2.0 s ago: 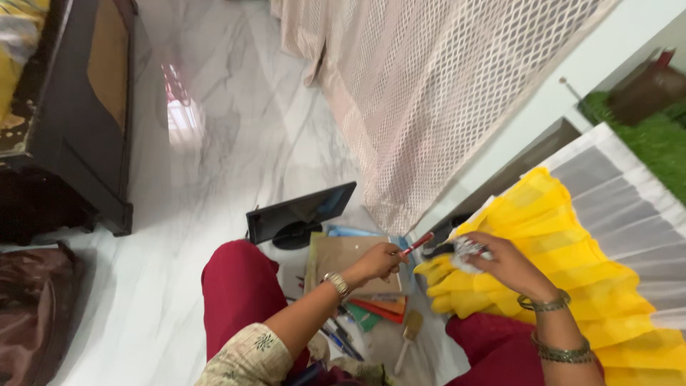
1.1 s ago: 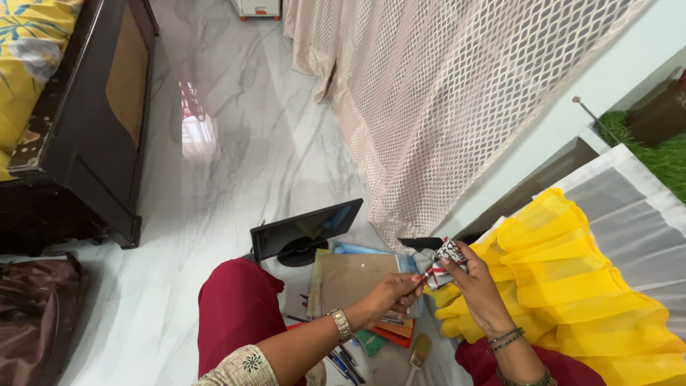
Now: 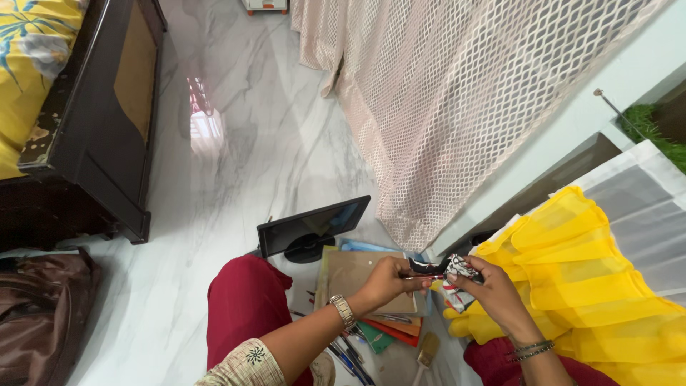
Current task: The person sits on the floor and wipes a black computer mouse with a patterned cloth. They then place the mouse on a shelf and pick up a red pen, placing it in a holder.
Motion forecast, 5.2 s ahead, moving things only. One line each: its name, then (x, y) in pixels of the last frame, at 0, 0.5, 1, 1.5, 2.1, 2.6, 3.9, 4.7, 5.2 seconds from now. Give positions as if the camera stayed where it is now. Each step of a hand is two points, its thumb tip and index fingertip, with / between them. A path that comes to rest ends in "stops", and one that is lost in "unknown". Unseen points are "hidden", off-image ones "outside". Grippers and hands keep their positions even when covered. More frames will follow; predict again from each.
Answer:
red pen: (429, 278) (433, 269) (432, 265) (423, 281) (424, 276) (433, 278) (458, 264) (461, 261) (465, 263)
black, white and red patterned cloth: (456, 276) (460, 262) (461, 251) (449, 248) (458, 245) (448, 254) (469, 248) (471, 248) (479, 251)
left hand: (426, 285)/(428, 282) (420, 263)/(419, 285) (425, 273)/(425, 275) (426, 271)/(435, 288) (426, 267)/(435, 281) (433, 280)/(437, 290) (429, 274)/(436, 285) (427, 277)/(430, 279) (432, 291)/(431, 271)
right hand: (451, 277)/(449, 270) (461, 268)/(462, 256) (472, 258)/(474, 250) (456, 259)/(454, 242) (469, 254)/(467, 248) (448, 265)/(441, 259) (471, 253)/(470, 246) (472, 254)/(470, 248) (479, 253)/(480, 244)

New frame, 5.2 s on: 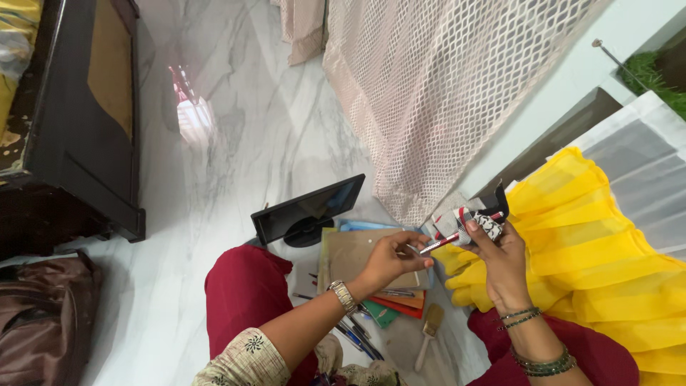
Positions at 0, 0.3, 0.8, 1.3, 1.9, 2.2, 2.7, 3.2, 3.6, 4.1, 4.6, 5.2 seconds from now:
red pen: (460, 235) (461, 234) (461, 234) (460, 235) (454, 238) (449, 228) (425, 232) (414, 239) (413, 239) (424, 258) (413, 236) (409, 231)
black, white and red patterned cloth: (473, 222) (476, 221) (474, 220) (473, 218) (465, 223) (439, 225) (427, 244) (418, 253) (424, 255) (420, 256) (428, 259) (426, 257)
left hand: (428, 265)/(426, 245) (418, 245)/(425, 257) (419, 251)/(423, 254) (423, 255)/(418, 251) (427, 258)/(428, 251) (424, 254)/(419, 249) (411, 231)/(401, 221) (401, 221)/(397, 215) (392, 217)/(390, 208) (406, 234)/(408, 223) (388, 213)/(391, 200) (386, 215)/(391, 197)
right hand: (472, 224)/(473, 215) (475, 224)/(477, 214) (473, 224)/(475, 216) (475, 223)/(476, 216) (463, 226)/(463, 222) (440, 236)/(438, 231) (427, 254)/(437, 237) (421, 260)/(426, 245) (427, 261)/(432, 250) (418, 260)/(422, 253) (427, 257)/(434, 258) (426, 255)/(425, 250)

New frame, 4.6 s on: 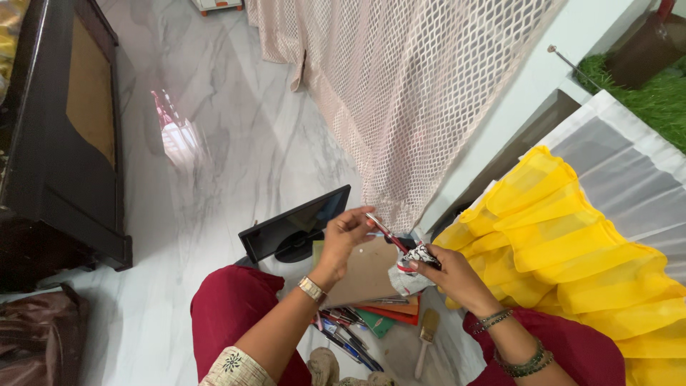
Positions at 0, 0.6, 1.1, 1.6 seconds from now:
red pen: (398, 243) (394, 239) (421, 282) (387, 231)
left hand: (372, 222)/(374, 209) (370, 225)/(374, 207) (394, 260)/(405, 240) (360, 217)/(364, 203)
right hand: (413, 264)/(421, 264) (411, 262)/(411, 257) (407, 257)/(400, 251) (413, 260)/(408, 257)

